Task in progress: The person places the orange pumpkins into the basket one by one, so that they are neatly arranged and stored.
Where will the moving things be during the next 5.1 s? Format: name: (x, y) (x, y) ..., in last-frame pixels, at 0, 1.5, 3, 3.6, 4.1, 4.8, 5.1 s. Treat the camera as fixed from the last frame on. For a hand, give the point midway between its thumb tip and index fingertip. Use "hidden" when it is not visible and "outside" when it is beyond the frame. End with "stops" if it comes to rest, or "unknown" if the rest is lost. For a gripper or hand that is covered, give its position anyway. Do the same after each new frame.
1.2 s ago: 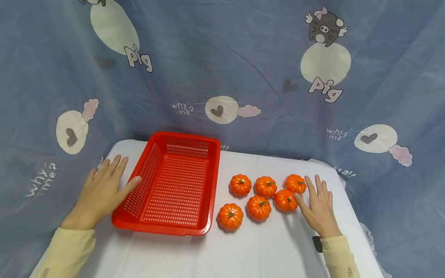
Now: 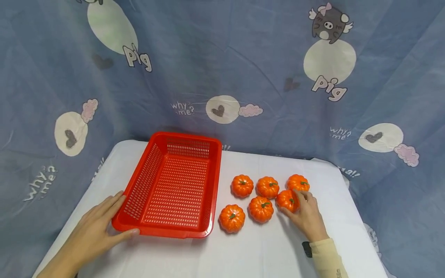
small orange pumpkin: (287, 202) (277, 188) (178, 176) (155, 194) (152, 205) stops
right hand: (279, 198) (270, 187) (170, 176) (147, 193) (145, 205) (146, 202) (145, 196)

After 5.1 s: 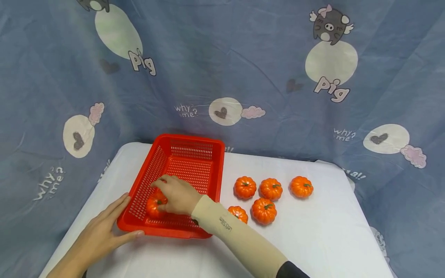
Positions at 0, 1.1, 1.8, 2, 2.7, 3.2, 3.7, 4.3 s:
right hand: (149, 197) (211, 176) (252, 170) (261, 173) (290, 174) (296, 179) stops

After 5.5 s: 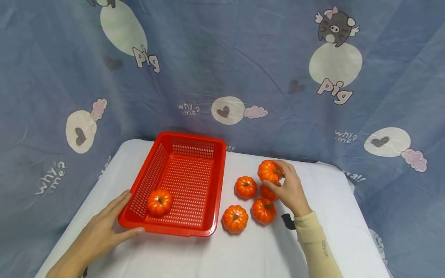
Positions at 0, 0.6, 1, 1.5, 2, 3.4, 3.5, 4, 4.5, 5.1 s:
small orange pumpkin: (270, 172) (246, 172) (230, 175) (207, 179) (195, 190) (192, 209) stops
right hand: (261, 171) (237, 172) (221, 175) (199, 178) (186, 188) (181, 206) (180, 205) (182, 193) (224, 180) (267, 178)

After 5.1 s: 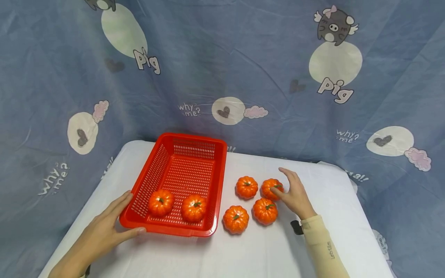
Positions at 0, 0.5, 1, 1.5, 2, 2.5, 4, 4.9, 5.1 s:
small orange pumpkin: (271, 190) (271, 190) (272, 189) (277, 180) (269, 175) (249, 173) (205, 166) (173, 155) (169, 155)
right hand: (268, 178) (265, 186) (267, 186) (270, 177) (263, 173) (243, 171) (199, 163) (169, 152) (166, 152)

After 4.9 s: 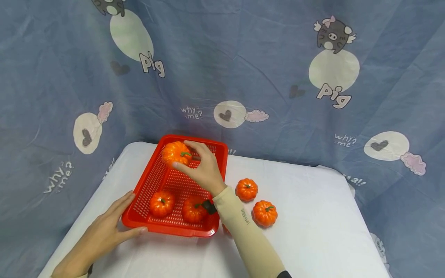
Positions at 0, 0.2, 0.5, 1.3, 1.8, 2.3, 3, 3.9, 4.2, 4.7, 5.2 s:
small orange pumpkin: (177, 155) (173, 155) (166, 157) (168, 167) (168, 172) (169, 178) stops
right hand: (172, 153) (169, 153) (161, 155) (160, 164) (161, 168) (163, 174) (162, 172) (166, 163) (171, 164) (183, 165) (200, 172)

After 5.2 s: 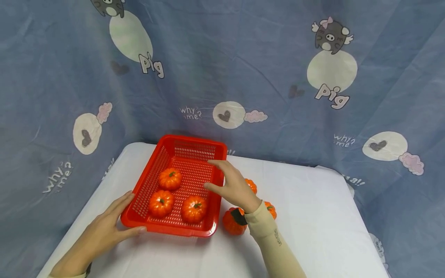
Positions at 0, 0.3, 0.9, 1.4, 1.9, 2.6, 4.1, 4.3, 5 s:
right hand: (199, 172) (209, 174) (230, 178) (248, 182) (258, 195) (257, 205) (255, 210) (256, 209) (258, 204)

